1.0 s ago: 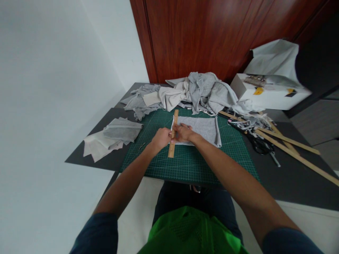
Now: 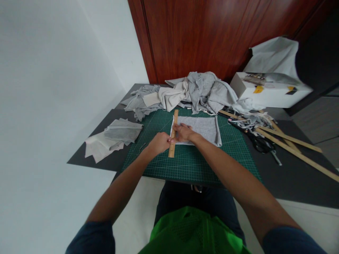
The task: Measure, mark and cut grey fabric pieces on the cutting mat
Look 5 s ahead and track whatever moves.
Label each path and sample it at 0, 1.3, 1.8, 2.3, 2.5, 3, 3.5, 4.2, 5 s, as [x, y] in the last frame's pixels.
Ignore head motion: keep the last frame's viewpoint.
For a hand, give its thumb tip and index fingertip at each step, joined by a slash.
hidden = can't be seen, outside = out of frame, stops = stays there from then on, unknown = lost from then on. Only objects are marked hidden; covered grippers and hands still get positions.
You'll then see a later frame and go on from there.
wooden ruler: [174, 133] [173, 134] [173, 133] [173, 133] [173, 133] [174, 133] [174, 133] [178, 133] [185, 131]
pink tailor's chalk: [170, 140] [185, 120] [210, 125] [224, 137] stops
left hand: [170, 141]/[170, 146] [183, 121]/[184, 117] [205, 125]/[207, 124] [208, 121]/[211, 124] [182, 120]/[186, 120] [172, 134]/[176, 125] [170, 134]/[173, 127] stops

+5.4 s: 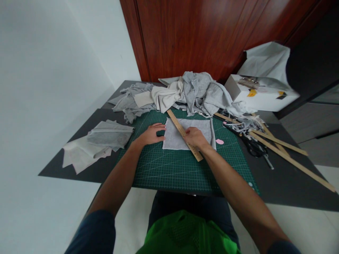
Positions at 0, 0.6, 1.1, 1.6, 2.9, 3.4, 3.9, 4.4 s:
wooden ruler: [184, 134] [201, 135] [201, 144] [198, 147] stops
left hand: [164, 138]/[167, 131] [164, 139]/[167, 131] [165, 139]/[167, 131] [164, 138]/[167, 131] [194, 147]/[192, 149] [192, 148]/[192, 148] stops
right hand: [186, 137]/[184, 134] [205, 135]/[204, 132] [202, 146]/[198, 143] [199, 148]/[196, 146] [199, 148]/[196, 146] [217, 140]/[218, 139] [217, 140]/[218, 137] [205, 133]/[203, 131]

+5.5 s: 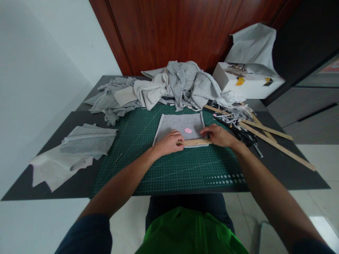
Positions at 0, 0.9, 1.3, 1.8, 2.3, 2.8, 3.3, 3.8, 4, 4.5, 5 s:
right hand: [210, 136]/[200, 136] [213, 141]/[203, 139] [216, 140]/[207, 140] [207, 145]/[207, 139] [212, 144]/[207, 139] [214, 144]/[209, 139] [213, 143]/[211, 140] [216, 144]/[209, 139] [217, 144]/[211, 138] stops

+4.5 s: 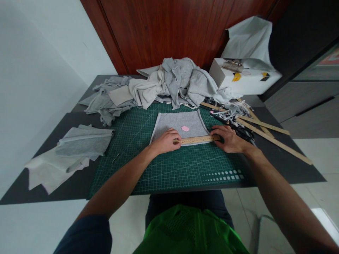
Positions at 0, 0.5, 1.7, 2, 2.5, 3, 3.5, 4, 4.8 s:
left hand: [179, 143]/[180, 144] [179, 143]/[179, 144] [178, 144]/[178, 148] [177, 143]/[178, 147] [173, 143]/[180, 146] [155, 140]/[160, 141] [148, 143]/[151, 143] [152, 146]/[152, 145] [152, 145]/[151, 144]
right hand: [215, 141]/[210, 135] [214, 140]/[210, 136] [200, 138]/[196, 140] [201, 138]/[197, 140] [201, 138]/[197, 140] [201, 138]/[198, 141] [201, 141]/[198, 141] [200, 142]/[198, 141] [207, 140]/[201, 140]

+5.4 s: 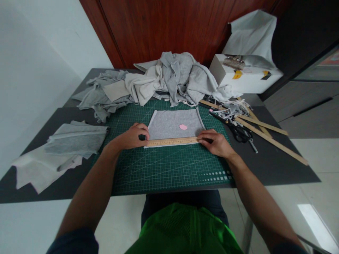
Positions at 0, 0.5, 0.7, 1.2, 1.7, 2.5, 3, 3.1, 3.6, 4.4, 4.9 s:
pink tailor's chalk: [183, 127] [183, 127] [183, 127] [183, 127] [183, 127] [183, 127] [182, 127] [182, 127] [161, 143] hidden hidden
left hand: [149, 143]/[146, 142] [148, 143]/[147, 142] [148, 143]/[147, 142] [148, 143]/[147, 142] [149, 143]/[149, 141] [157, 145]/[165, 148] [158, 143]/[165, 144] [157, 143]/[165, 144] [154, 143]/[162, 144] [148, 142]/[162, 143] [149, 142]/[162, 143]
right hand: [199, 140]/[197, 139] [199, 141]/[196, 139] [199, 140]/[196, 139] [199, 140]/[196, 139] [199, 140]/[196, 140] [196, 137]/[196, 140] [181, 127]/[183, 128] [181, 127]/[183, 128] [166, 142]/[162, 143] [151, 153]/[142, 154] [154, 153]/[143, 153]

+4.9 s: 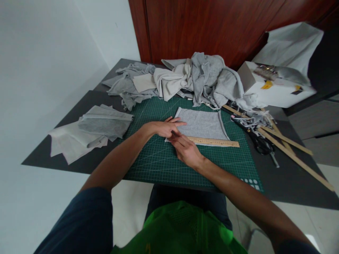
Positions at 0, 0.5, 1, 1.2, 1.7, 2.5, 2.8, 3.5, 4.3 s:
left hand: [168, 136]/[179, 139] [168, 136]/[178, 139] [172, 138]/[176, 140] [170, 137]/[176, 139] [171, 136]/[181, 138] [177, 139]/[180, 140] [179, 138]/[184, 141] [176, 138]/[179, 141] [183, 139]/[188, 141]
right hand: [174, 146]/[164, 144] [175, 145]/[165, 145] [183, 145]/[174, 146] [176, 144]/[168, 146] [194, 146]/[184, 145] [189, 145]/[180, 146] [198, 146]/[189, 146] [183, 143]/[176, 146] [204, 145]/[195, 147]

